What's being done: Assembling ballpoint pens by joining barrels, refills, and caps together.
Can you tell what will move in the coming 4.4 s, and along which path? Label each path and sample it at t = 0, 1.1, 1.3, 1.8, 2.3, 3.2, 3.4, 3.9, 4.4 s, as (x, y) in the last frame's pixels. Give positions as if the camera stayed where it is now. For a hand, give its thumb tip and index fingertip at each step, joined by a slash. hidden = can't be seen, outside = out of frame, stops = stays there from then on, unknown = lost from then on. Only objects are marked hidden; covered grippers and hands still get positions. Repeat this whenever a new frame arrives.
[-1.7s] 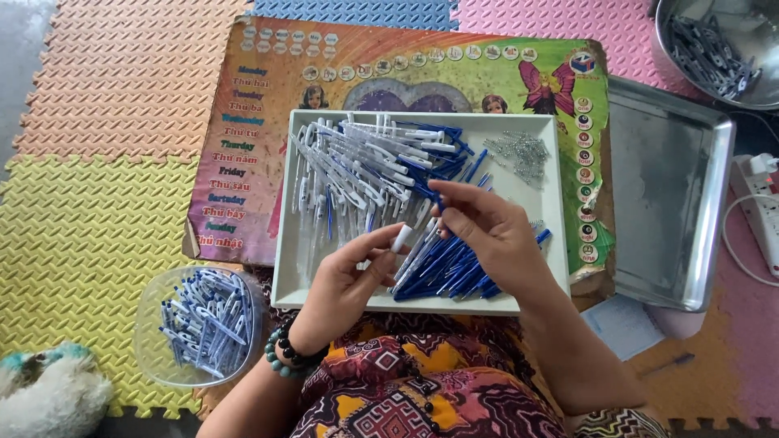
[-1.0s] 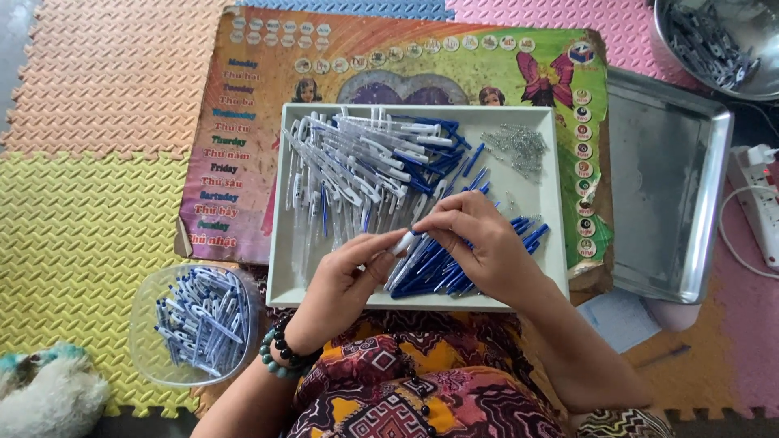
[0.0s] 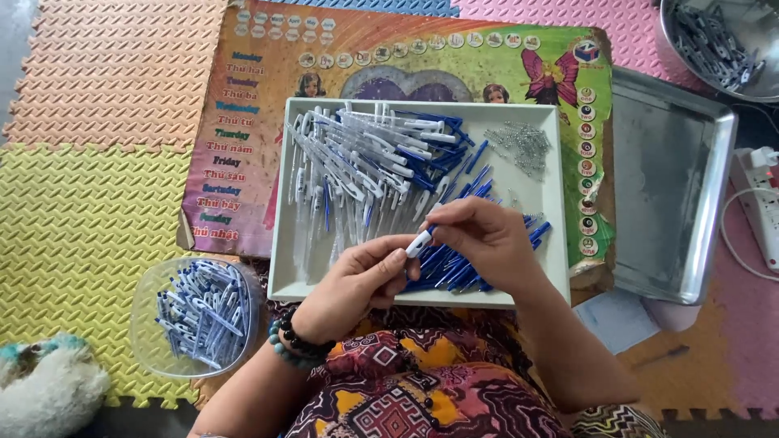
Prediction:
clear pen barrel with white clip: (416, 247) (170, 287) hidden hidden hidden hidden hidden hidden hidden
clear pen barrel with white clip: hidden hidden hidden hidden hidden (412, 244) (413, 243) (375, 238) (390, 236)
left hand: (401, 253)/(425, 240) (180, 293)/(180, 297) (237, 310)/(220, 305) (220, 203)/(211, 187) (308, 180)/(330, 183) (413, 253)/(423, 224) (412, 255)/(423, 225) (376, 245)/(377, 213) (385, 251)/(392, 219)
right hand: (436, 228)/(431, 215) (522, 168)/(523, 162) (508, 170)/(512, 169) (508, 193)/(512, 191) (515, 190)/(519, 182) (436, 233)/(441, 221) (426, 234)/(430, 227) (502, 189)/(505, 186) (520, 195)/(515, 194)

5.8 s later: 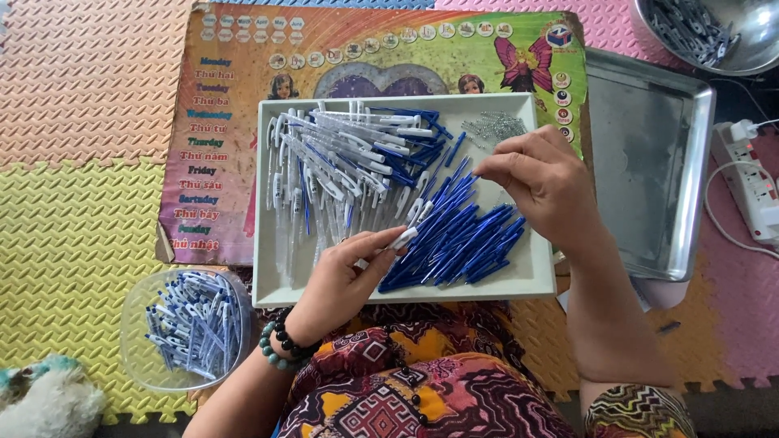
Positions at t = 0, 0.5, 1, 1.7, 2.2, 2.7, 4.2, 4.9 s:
clear pen barrel with white clip: (399, 242) (399, 243) (380, 255) (392, 252) (393, 244) (393, 236) (397, 245) (118, 241)
blue pen plunger cap: (455, 148) (455, 148) (451, 153) (418, 200) (424, 200) (419, 210) (417, 226) hidden
left hand: (393, 251)/(405, 225) (394, 254)/(407, 226) (377, 252)/(373, 198) (394, 262)/(395, 216) (395, 256)/(399, 224) (388, 247)/(395, 228) (383, 268)/(394, 230) (152, 263)/(81, 213)
right hand: (481, 171)/(477, 169) (461, 179)/(453, 182) (455, 146)/(458, 149) (424, 201)/(423, 174) (435, 197)/(433, 175) (432, 205)/(426, 195) (423, 224)/(416, 224) (488, 181)/(487, 166)

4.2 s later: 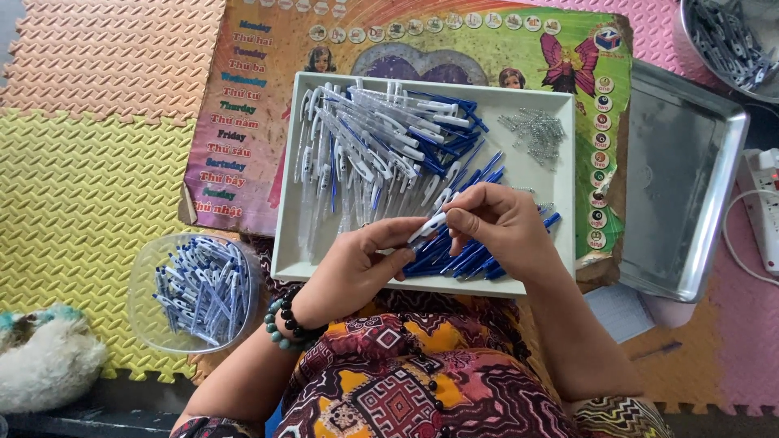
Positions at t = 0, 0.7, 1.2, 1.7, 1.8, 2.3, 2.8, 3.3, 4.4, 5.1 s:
clear pen barrel with white clip: (425, 231) (144, 196) hidden hidden hidden hidden hidden hidden hidden hidden
left hand: (409, 252)/(424, 216) (175, 222)/(110, 162) (215, 279)/(196, 256) (245, 179)/(237, 162) (295, 186)/(283, 160) (322, 194)/(309, 163) (310, 193)/(304, 166) (297, 193)/(296, 173) (313, 195)/(307, 173) (313, 192)/(307, 172)
right hand: (453, 213)/(446, 213) (525, 177)/(525, 161) (562, 173)/(565, 164) (513, 186)/(519, 184) stops

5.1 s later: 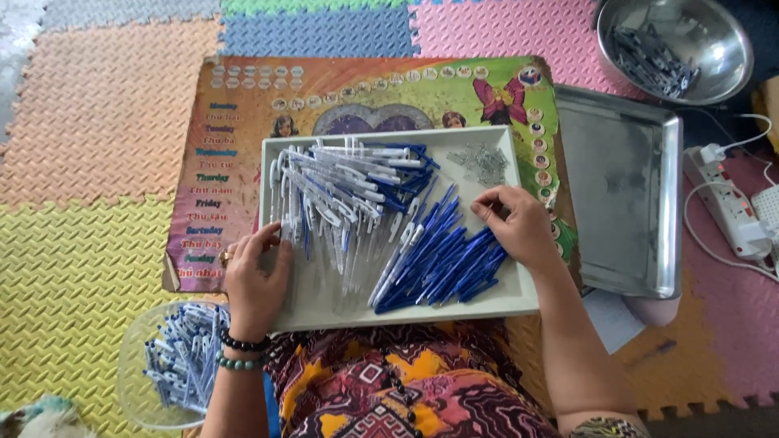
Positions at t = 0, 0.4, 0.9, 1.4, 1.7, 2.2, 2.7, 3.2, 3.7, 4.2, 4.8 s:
clear pen barrel with white clip: hidden hidden hidden hidden (365, 262) (383, 273) (347, 264) (349, 257) (355, 255) (363, 256) (388, 257)
thin blue ink refill: hidden hidden hidden hidden hidden hidden hidden (441, 196) (409, 235) (412, 236) hidden
left hand: (286, 243)/(279, 225) (288, 246)/(277, 227) (289, 244)/(281, 227) (282, 243)/(274, 227) (368, 277)/(367, 258) (384, 281)/(386, 262) (342, 268)/(349, 247) (342, 264)/(349, 246) (346, 266)/(355, 248) (351, 266)/(361, 251) (377, 271)/(388, 249)
right hand: (470, 207)/(477, 206) (672, 61)/(661, 73) (455, 217)/(458, 215) (475, 204)/(478, 198) (439, 234)/(442, 219) (393, 262)/(394, 254) (420, 177)/(423, 172) (453, 181)/(454, 179) (453, 228)/(450, 227) (452, 227)/(448, 225) (475, 179)/(475, 166)

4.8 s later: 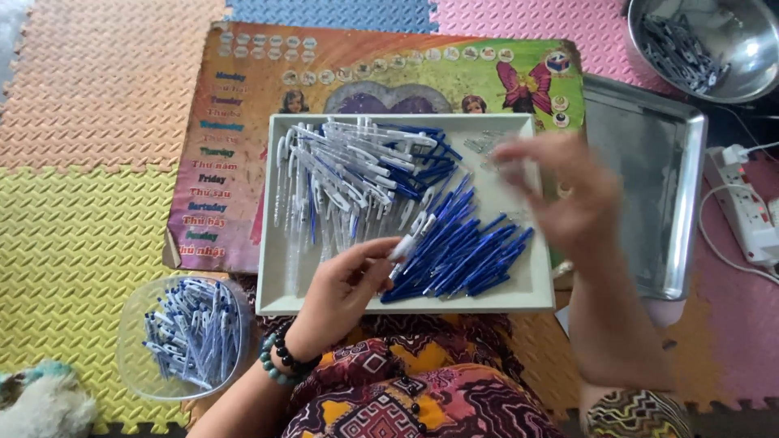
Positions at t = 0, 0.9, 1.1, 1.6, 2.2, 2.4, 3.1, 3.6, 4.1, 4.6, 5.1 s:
clear pen barrel with white clip: (400, 249) (381, 243) (391, 243) (400, 249) (401, 242) (405, 241) (409, 241) (411, 247) (409, 247) (386, 243) hidden
blue pen plunger cap: hidden (471, 198) (436, 220) (426, 224) (429, 216) (430, 218) (427, 222) (431, 230) (428, 233) hidden hidden
left hand: (389, 263)/(400, 241) (375, 256)/(383, 221) (386, 256)/(397, 227) (387, 258)/(402, 234) (388, 264)/(401, 233) (391, 263)/(403, 234) (392, 268)/(406, 238) (394, 267)/(407, 244) (392, 268)/(398, 240) (373, 262)/(383, 237) (183, 336)/(172, 332)
right hand: (498, 174)/(501, 160) (477, 197)/(476, 194) (458, 220)/(453, 215) (448, 219)/(438, 213) (446, 210)/(446, 195) (442, 212)/(439, 198) (588, 125)/(609, 126) (440, 226)/(437, 219) (433, 232)/(432, 233) (438, 233)/(433, 218) (515, 192)/(518, 185)

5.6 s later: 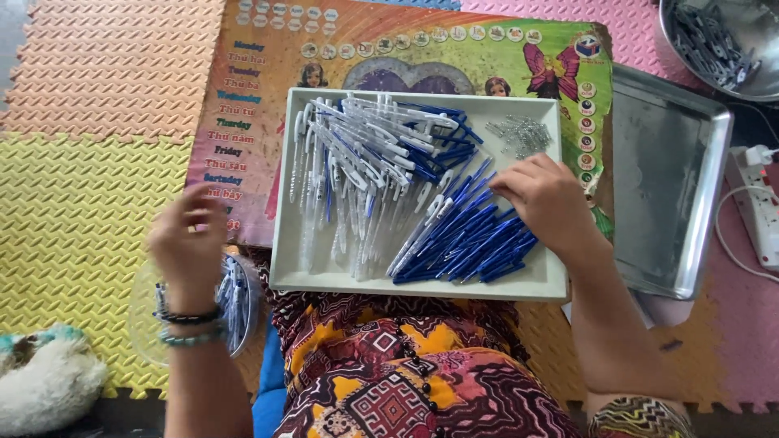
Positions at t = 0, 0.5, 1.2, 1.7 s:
clear pen barrel with white clip: hidden hidden (330, 171) (322, 191)
left hand: (219, 205)/(209, 184) (315, 195)/(307, 185) (315, 195)/(305, 170) (288, 184)/(266, 140)
right hand: (490, 188)/(495, 187) (509, 207)/(511, 204) (509, 183)/(515, 180) (527, 196)/(533, 195)

